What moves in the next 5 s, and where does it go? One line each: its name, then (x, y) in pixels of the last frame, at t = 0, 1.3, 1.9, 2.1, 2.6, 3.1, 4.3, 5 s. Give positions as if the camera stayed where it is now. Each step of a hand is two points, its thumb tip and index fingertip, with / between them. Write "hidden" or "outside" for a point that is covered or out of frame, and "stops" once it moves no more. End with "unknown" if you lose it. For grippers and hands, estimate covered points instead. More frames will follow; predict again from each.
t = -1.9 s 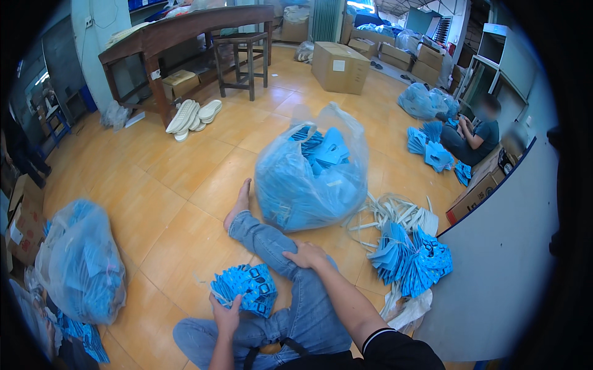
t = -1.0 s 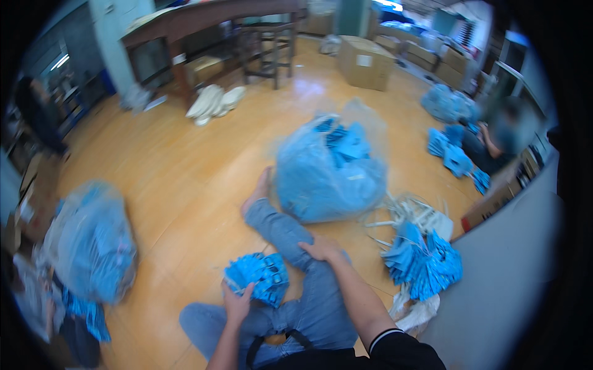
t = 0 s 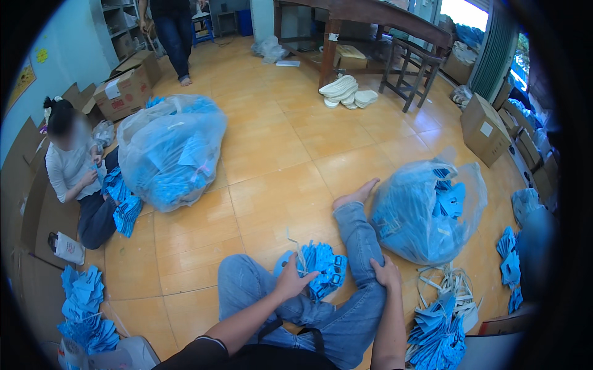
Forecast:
bundle of blue patterned sandal uppers: (314, 269) (293, 243) (314, 259) (318, 267) (315, 267) (310, 273) (313, 281) (317, 270)
white tie strip: (301, 259) (251, 236) (280, 247) (284, 263) (281, 259) (283, 261) (306, 276) (312, 261)
left hand: (317, 273)/(296, 252) (278, 240)/(268, 228) (304, 264)/(291, 240) (301, 279)/(292, 253) (291, 267)/(288, 243) (293, 272)/(292, 253) (310, 292)/(300, 256) (317, 280)/(305, 241)
right hand: (372, 260)/(385, 256) (371, 259)/(383, 252) (338, 283)/(343, 268) (306, 289)/(310, 276) (296, 285)/(300, 272) (296, 281)/(299, 276) (314, 286)/(315, 283) (321, 275)/(322, 272)

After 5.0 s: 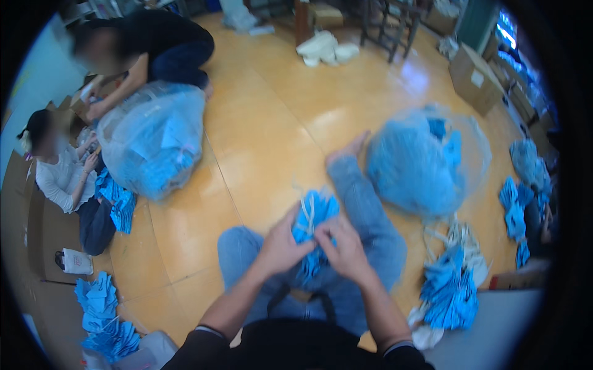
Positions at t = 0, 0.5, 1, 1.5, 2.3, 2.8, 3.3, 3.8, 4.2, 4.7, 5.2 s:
bundle of blue patterned sandal uppers: (315, 231) (320, 210) (320, 216) (316, 226) (323, 239) (328, 236) (326, 233) (322, 239) (313, 230) (315, 242) (314, 237)
white tie strip: (309, 222) (294, 217) (302, 221) (309, 228) (297, 233) (303, 228) (304, 230) (311, 241) (321, 244) (328, 248) (325, 242)
left hand: (317, 242)/(299, 202) (314, 233)/(293, 190) (317, 239)/(296, 193) (316, 245)/(295, 204) (312, 251)/(308, 217) (309, 246)/(304, 213) (312, 248)/(304, 212) (322, 257)/(307, 218) (315, 262)/(321, 221) (323, 262)/(320, 221) (325, 255)/(314, 216)
right hand: (319, 235)/(321, 233) (327, 238)/(329, 229) (317, 236)/(319, 225) (317, 241)/(318, 235) (307, 248)/(310, 242) (308, 246)/(313, 245) (310, 244)/(314, 242) (318, 251)/(323, 247) (324, 261)/(330, 256) (329, 257)/(334, 253) (327, 250)/(333, 248)

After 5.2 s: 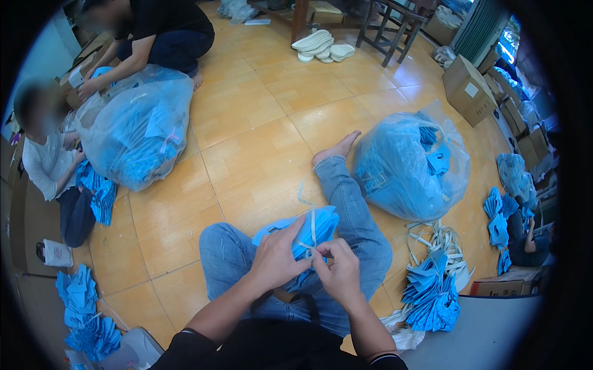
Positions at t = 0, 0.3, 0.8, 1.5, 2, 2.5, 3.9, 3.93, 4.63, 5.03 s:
bundle of blue patterned sandal uppers: (301, 239) (301, 239) (292, 216) (306, 234) (309, 234) (301, 235) (318, 261) (319, 262) (318, 255) (316, 257)
white tie strip: (312, 245) (316, 247) (307, 234) (319, 227) (323, 230) (317, 230) (328, 243) (329, 244) (318, 240) (313, 238)
left hand: (312, 258)/(301, 217) (314, 259)/(306, 216) (296, 242)/(298, 198) (320, 244)/(302, 207) (322, 246)/(308, 207) (314, 250)/(303, 210) (325, 252)/(316, 232) (325, 252)/(316, 232) (316, 246)/(308, 229) (311, 241)/(303, 230)
right hand: (314, 253)/(320, 251) (315, 252)/(321, 250) (342, 240)/(349, 238) (321, 240)/(322, 240) (326, 240)/(329, 241) (317, 246)/(323, 244) (332, 252)/(332, 249) (332, 252)/(332, 249) (326, 249)/(328, 244) (320, 246)/(322, 241)

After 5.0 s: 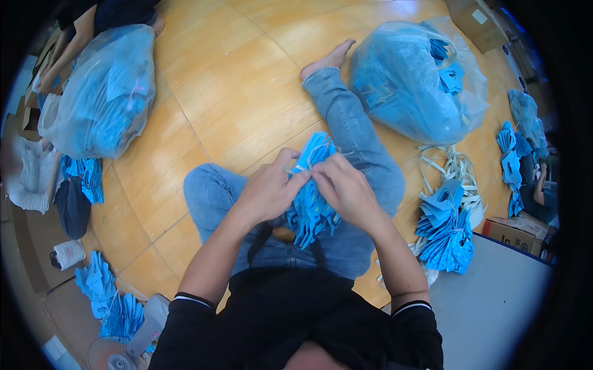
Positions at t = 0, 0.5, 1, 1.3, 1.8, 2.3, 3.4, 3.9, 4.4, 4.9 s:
bundle of blue patterned sandal uppers: (312, 192) (276, 163) (281, 180) (284, 179) stops
white tie strip: (307, 168) (256, 165) (251, 188) (256, 183) hidden hidden hidden hidden hidden hidden
left hand: (305, 173)/(294, 159) (247, 166)/(251, 160) (234, 178)/(222, 167) (252, 187)/(251, 181) stops
right hand: (316, 178)/(318, 172) (275, 175)/(273, 165) (265, 187)/(266, 182) (263, 185)/(265, 180) stops

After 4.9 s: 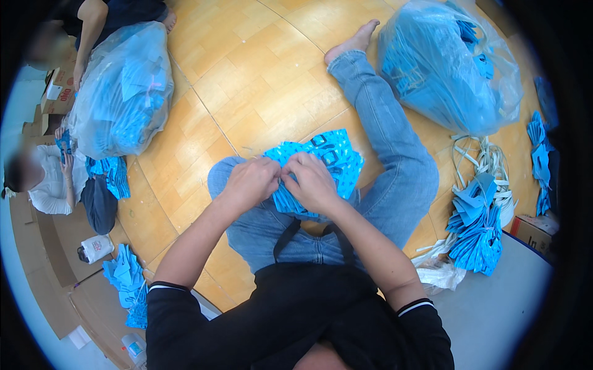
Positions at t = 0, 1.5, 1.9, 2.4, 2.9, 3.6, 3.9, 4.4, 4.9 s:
white tie strip: hidden hidden hidden hidden hidden hidden hidden (274, 169) (341, 125)
left hand: (275, 181)/(273, 176) (287, 174)/(285, 172) (285, 169)/(282, 169) (291, 168)/(287, 167) (288, 172)/(286, 170) (266, 173)/(263, 171) (267, 171)/(264, 170) (257, 168)/(257, 163) (260, 172)/(242, 154)
right hand: (286, 178)/(288, 174) (289, 174)/(294, 167) (290, 171)/(295, 165) (291, 170)/(297, 164) (290, 171)/(295, 166) (275, 176)/(278, 171) (276, 174)/(278, 170) (283, 175)/(286, 172) (389, 96)/(381, 94)

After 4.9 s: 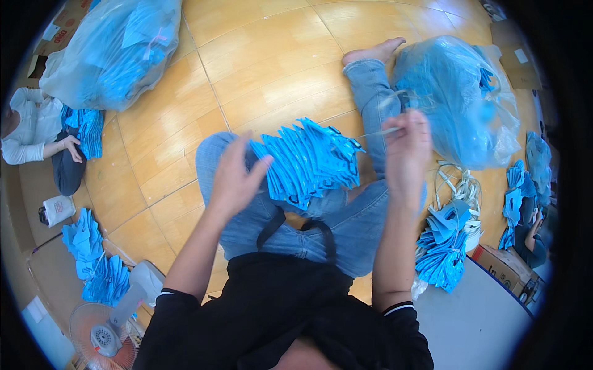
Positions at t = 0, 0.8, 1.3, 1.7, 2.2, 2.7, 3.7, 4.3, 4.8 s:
bundle of blue patterned sandal uppers: (308, 161) (329, 153) (327, 112) (323, 117) (317, 114) (308, 97) (293, 115) (341, 154) (341, 154)
white tie strip: (378, 132) (345, 142) (326, 108) (314, 123) (298, 142) (282, 161) (282, 161) (282, 161) hidden
blue patterned sandal upper with two buckles: hidden hidden hidden hidden hidden hidden (292, 135) (351, 141) (379, 174)
left hand: (258, 154)/(241, 132) (296, 155)/(299, 147) (275, 98)/(273, 101) (308, 119)/(276, 105) (313, 125)/(287, 132) (312, 104)/(318, 81) (274, 130)/(262, 112) (308, 141)/(302, 108) (337, 177)/(334, 147)
right hand: (410, 116)/(403, 111) (328, 151)/(330, 147) (306, 116)/(309, 117) unknown

